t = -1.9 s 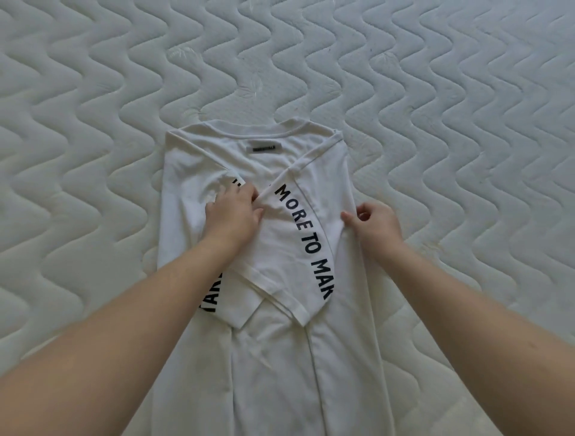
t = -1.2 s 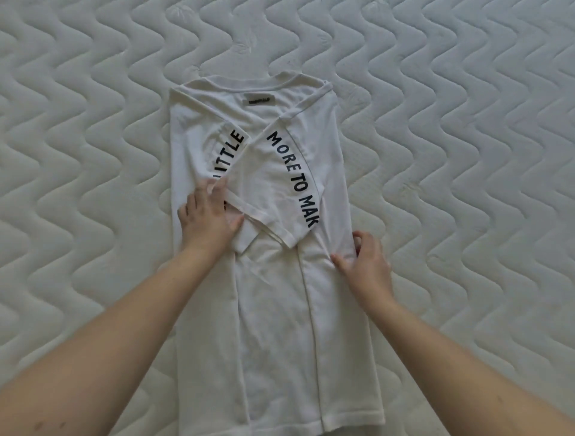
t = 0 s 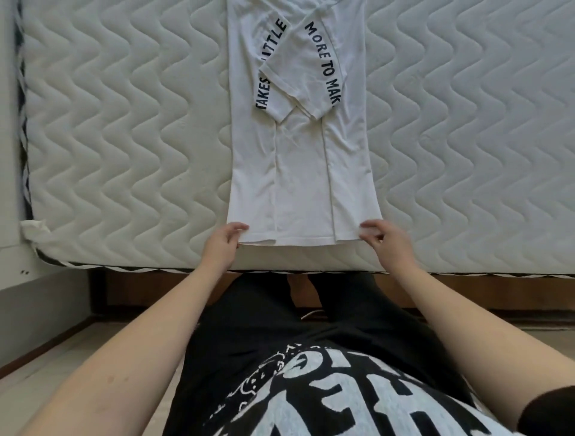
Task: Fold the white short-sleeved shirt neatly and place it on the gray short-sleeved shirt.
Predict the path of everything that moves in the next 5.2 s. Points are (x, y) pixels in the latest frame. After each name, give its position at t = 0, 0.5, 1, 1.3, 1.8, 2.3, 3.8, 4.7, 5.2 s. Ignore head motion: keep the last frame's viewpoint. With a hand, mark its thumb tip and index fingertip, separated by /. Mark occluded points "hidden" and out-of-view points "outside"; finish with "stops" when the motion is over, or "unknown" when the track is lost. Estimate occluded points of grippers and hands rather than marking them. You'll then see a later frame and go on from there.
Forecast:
white T-shirt with dark lettering: (301, 117) (300, 115) (295, 161) (298, 173) (296, 106) (297, 111) (309, 22) (319, 84) (319, 85)
left hand: (239, 232)/(248, 226) (231, 223)/(226, 221) (227, 268)/(240, 263) (232, 269)/(248, 255) (213, 97)/(249, 102) (233, 49)/(254, 54) outside (259, 149)/(265, 142) (247, 114)/(240, 117)
right hand: (361, 234)/(359, 227) (382, 224)/(380, 216) (384, 257)/(372, 249) (385, 252)/(376, 246) (366, 90)/(351, 93) (351, 45)/(344, 43) outside (366, 167)/(356, 152) (375, 132)/(388, 136)

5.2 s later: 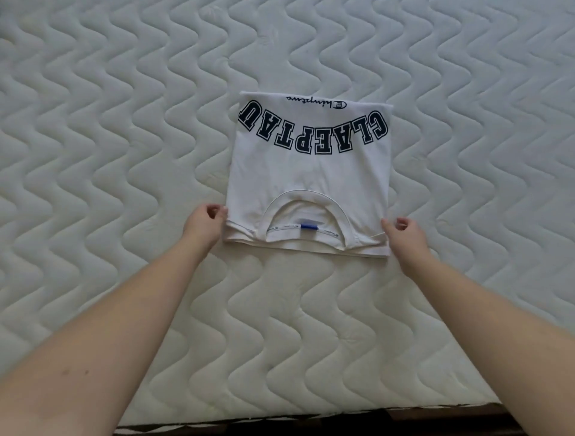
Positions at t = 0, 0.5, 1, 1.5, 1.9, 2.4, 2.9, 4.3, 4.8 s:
white T-shirt with dark lettering: (310, 173) (311, 171) (311, 172) (328, 213) (496, 308) hidden hidden hidden hidden
left hand: (226, 209)/(219, 211) (233, 214)/(231, 210) (242, 213)/(241, 211) (226, 222)/(233, 216) (238, 226)/(254, 202) unknown
right hand: (382, 219)/(397, 221) (375, 218)/(381, 225) (375, 220)/(370, 220) (456, 220)/(428, 223) outside unknown

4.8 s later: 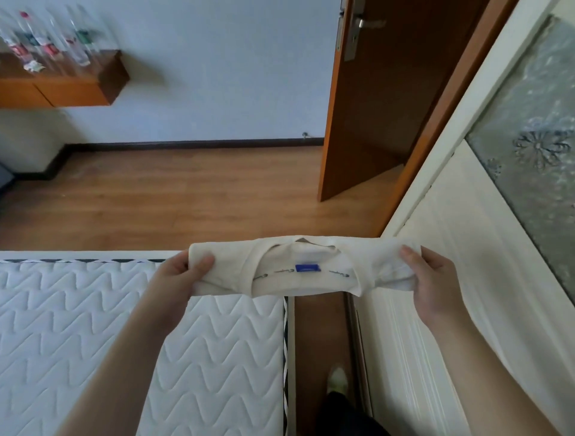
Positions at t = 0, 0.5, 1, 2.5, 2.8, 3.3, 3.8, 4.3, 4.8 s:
white T-shirt with dark lettering: (304, 267) (279, 169) (258, 130) (191, 129) (139, 139) (67, 142) outside outside outside
left hand: (209, 258)/(220, 254) (208, 168)/(211, 172) (198, 132)/(202, 136) (157, 148)/(158, 156) (104, 156)/(106, 164) (20, 160)/(22, 167) outside outside outside
right hand: (401, 248)/(388, 254) (344, 144)/(339, 145) (310, 100)/(305, 110) (205, 104)/(206, 108) (154, 112)/(155, 117) (85, 117)/(87, 122) (6, 117)/(6, 121) outside outside

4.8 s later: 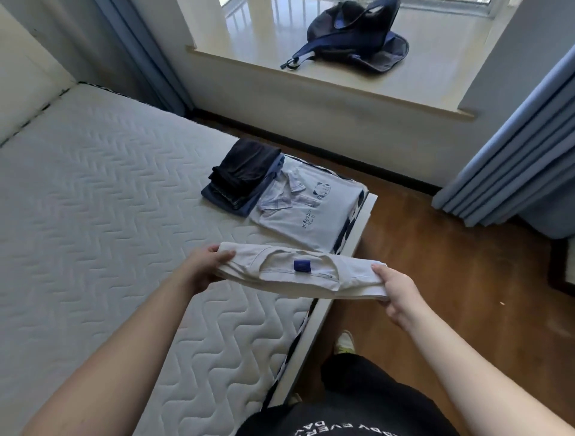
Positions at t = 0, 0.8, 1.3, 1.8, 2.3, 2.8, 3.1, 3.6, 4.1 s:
white T-shirt with dark lettering: (302, 271) (267, 298) (267, 305) (264, 305) (268, 305) (264, 311) (269, 310) (264, 314) (255, 315)
left hand: (234, 254)/(238, 252) (211, 299)/(205, 297) (214, 328)/(211, 327) (216, 329)/(211, 328) (221, 341)/(215, 344) (236, 377)/(233, 379) (276, 386)/(274, 393) (295, 364)/(297, 369) (274, 367)/(268, 370)
right hand: (371, 267)/(367, 270) (302, 332)/(300, 335) (291, 368)/(289, 367) (289, 364)/(292, 364) (249, 313)/(253, 316) (211, 329)/(200, 326) (216, 329)/(199, 326) (216, 328)/(212, 317) (211, 304)/(212, 300)

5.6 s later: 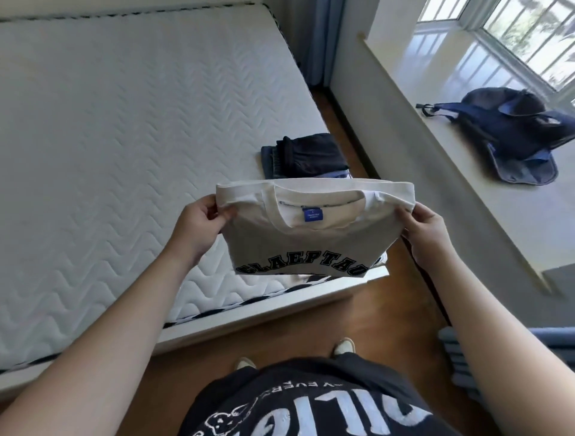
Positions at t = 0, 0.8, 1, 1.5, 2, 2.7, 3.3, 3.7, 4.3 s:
white T-shirt with dark lettering: (314, 230) (365, 225) (353, 220) (339, 210) (328, 221) stops
left hand: (232, 209)/(237, 204) (306, 224)/(308, 217) (298, 223)/(299, 217) (288, 205)/(288, 199) (279, 200)/(279, 196) (286, 219)/(272, 221) (295, 266)/(288, 273) (295, 272)/(292, 274) (310, 245)/(302, 239)
right hand: (394, 208)/(388, 205) (419, 205)/(414, 204) (402, 203)/(399, 200) (374, 186)/(371, 184) (350, 187)/(349, 184) (353, 203)/(361, 200) (367, 245)/(373, 251) (377, 243)/(381, 247) (360, 230)/(362, 224)

